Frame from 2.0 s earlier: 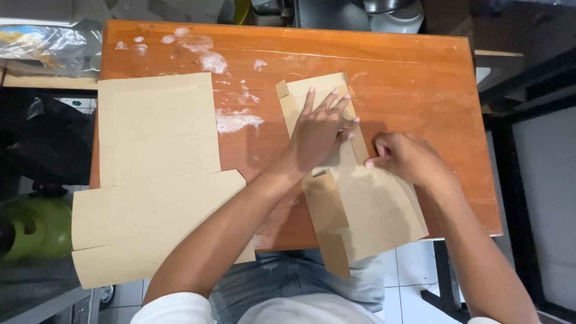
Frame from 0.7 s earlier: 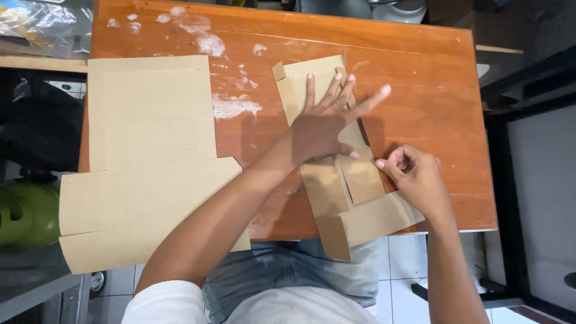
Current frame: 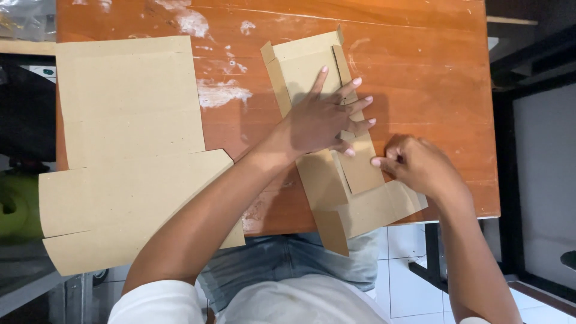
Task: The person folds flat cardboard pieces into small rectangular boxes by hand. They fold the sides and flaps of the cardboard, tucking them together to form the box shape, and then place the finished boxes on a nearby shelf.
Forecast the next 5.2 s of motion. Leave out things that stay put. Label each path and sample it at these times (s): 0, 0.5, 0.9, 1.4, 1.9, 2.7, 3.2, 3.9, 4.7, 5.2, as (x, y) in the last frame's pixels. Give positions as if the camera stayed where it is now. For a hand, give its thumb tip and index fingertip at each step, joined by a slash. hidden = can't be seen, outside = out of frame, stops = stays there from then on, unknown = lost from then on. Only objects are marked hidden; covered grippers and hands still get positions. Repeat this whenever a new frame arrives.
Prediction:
brown cardboard box blank: (329, 144) (330, 144) (332, 145) (338, 156) (338, 170) (319, 144) (315, 140) (321, 150) (324, 141) (317, 124)
left hand: (354, 155)/(370, 128) (353, 157)/(370, 131) (358, 157)/(362, 131) (395, 178)/(402, 159) (355, 235)/(364, 202) (345, 207)/(344, 172) (339, 206)/(341, 172) (313, 239)/(320, 186) (307, 220)/(307, 171) (284, 188)/(267, 120)
right hand: (376, 161)/(393, 174) (371, 143)/(388, 158) (391, 207)/(419, 188) (387, 220)/(440, 200) (364, 230)/(381, 216) (364, 195)/(385, 207) (374, 249)/(394, 248) (372, 253)/(366, 168) (377, 181)/(396, 188) (366, 159)/(355, 120)

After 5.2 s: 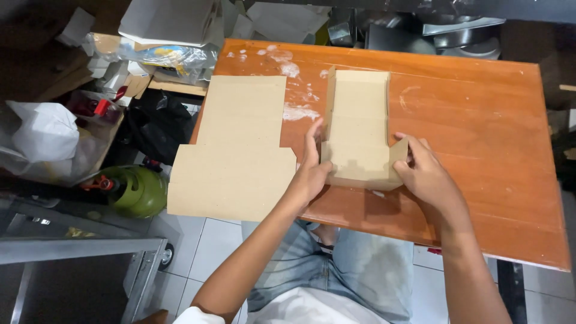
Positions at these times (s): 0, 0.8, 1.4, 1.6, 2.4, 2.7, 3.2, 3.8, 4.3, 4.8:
brown cardboard box blank: (360, 131) (375, 127) (390, 128) (382, 129) (374, 150) (381, 147) (367, 150) (369, 149) (372, 151) (375, 153)
left hand: (327, 168)/(323, 120) (340, 149)/(325, 113) (366, 140)/(352, 111) (334, 126)/(342, 116) (320, 136)/(342, 120) (315, 130)/(343, 118) (328, 124)/(346, 115) (337, 201)/(347, 109) (333, 159)/(349, 127) (327, 164)/(350, 129)
right hand: (400, 167)/(395, 138) (410, 161)/(430, 131) (413, 149)/(413, 134) (405, 154)/(407, 133) (421, 144)/(409, 128) (451, 172)/(420, 124) (421, 188)/(403, 128) (394, 192)/(394, 124) (394, 187)/(389, 149) (397, 186)/(393, 159)

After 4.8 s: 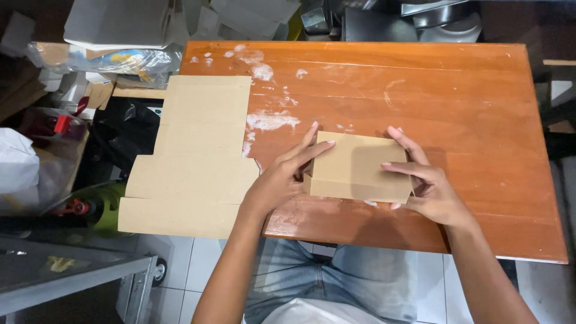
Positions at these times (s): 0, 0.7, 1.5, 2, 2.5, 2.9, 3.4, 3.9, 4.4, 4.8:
brown cardboard box blank: (362, 168) (360, 167) (358, 157) (356, 152) (359, 150) (355, 152) (347, 158) (349, 155) stops
left hand: (312, 183)/(333, 146) (299, 182)/(330, 150) (317, 176)/(309, 135) (313, 173)/(306, 135) (312, 173)/(319, 138) (310, 171)/(307, 133) (309, 153)/(296, 126) (301, 125)/(305, 107) (302, 128)/(319, 113) (304, 209)/(300, 120)
right hand: (389, 201)/(382, 172) (405, 196)/(399, 178) (405, 185)/(412, 158) (407, 178)/(410, 144) (404, 167)/(410, 136) (402, 163)/(406, 134) (396, 170)/(397, 141) (400, 140)/(394, 127) (396, 143)/(397, 129) (402, 148)/(402, 141)

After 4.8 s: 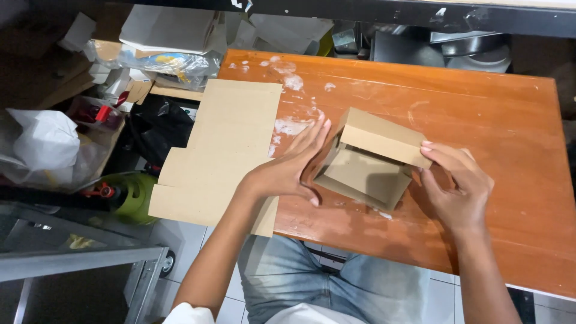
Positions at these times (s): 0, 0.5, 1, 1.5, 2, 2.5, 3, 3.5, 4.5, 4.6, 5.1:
brown cardboard box blank: (373, 159) (379, 157) (383, 164) (388, 165) (393, 165) (391, 161) (390, 152) (401, 150) (401, 152) (400, 151) outside
left hand: (322, 209)/(328, 124) (339, 175)/(354, 137) (332, 169)/(355, 142) (339, 174)/(355, 145) (340, 174)/(356, 157) (337, 172)/(354, 158) (341, 166)/(358, 150) (361, 174)/(361, 146) (360, 181)/(379, 118) (360, 180)/(378, 118) (251, 191)/(247, 153)
right hand: (424, 160)/(425, 153) (420, 182)/(416, 173) (412, 203)/(407, 197) (423, 201)/(415, 200) (429, 199)/(425, 196) (430, 198)/(426, 190) (429, 189)/(434, 178) (430, 185)/(437, 175) (422, 186)/(425, 125) (421, 185)/(424, 126) outside

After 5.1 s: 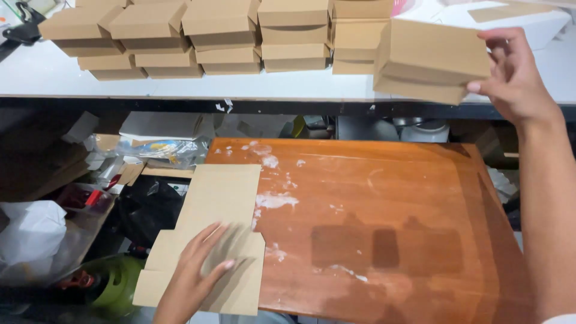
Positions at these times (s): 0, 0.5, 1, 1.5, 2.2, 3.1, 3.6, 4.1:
brown cardboard box blank: (432, 61) (370, 17) (353, 37) hidden hidden hidden hidden hidden
brown cardboard box blank: (213, 231) (219, 235) (240, 229) (294, 238) (358, 237) (357, 233) (355, 227) (356, 232)
left hand: (231, 264)/(228, 228) (221, 291)/(218, 272) (233, 310)/(246, 287) (266, 317)/(279, 312) (324, 265)/(317, 265) (324, 266)/(332, 248) (322, 268)/(329, 248) (320, 269)/(332, 248)
right hand: (469, 89)/(483, 39) (400, 26)/outside (371, 144)/(371, 123) (347, 309)/(328, 298) (398, 280)/(398, 283) (333, 286)/(356, 284) (331, 285)/(347, 280) (375, 288)/(394, 288)

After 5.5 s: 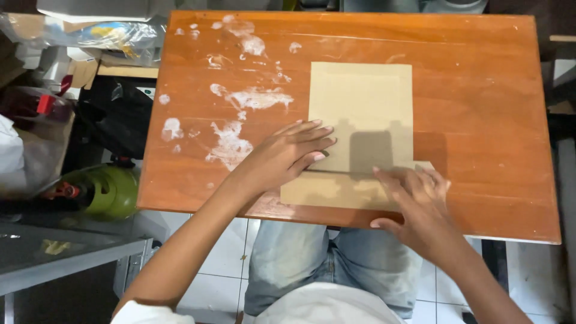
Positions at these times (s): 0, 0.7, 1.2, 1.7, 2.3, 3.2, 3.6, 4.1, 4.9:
brown cardboard box blank: (362, 147) (365, 156) (362, 132) (366, 133) (365, 133) (364, 130) (363, 132) (363, 131) (367, 136)
left hand: (320, 155)/(333, 143) (304, 169)/(331, 170) (302, 164)/(323, 161) (331, 170)/(343, 153) (328, 160)/(335, 157) (325, 158)/(336, 139) (326, 160)/(339, 139) (395, 206)/(393, 172) (319, 198)/(327, 179)
right hand: (375, 221)/(377, 173) (437, 207)/(412, 203) (399, 105)/(412, 107) (391, 112)/(380, 94) (337, 181)/(362, 180) (348, 177)/(363, 179) (391, 179)/(412, 181) (404, 181)/(434, 185) (449, 187)/(477, 196)

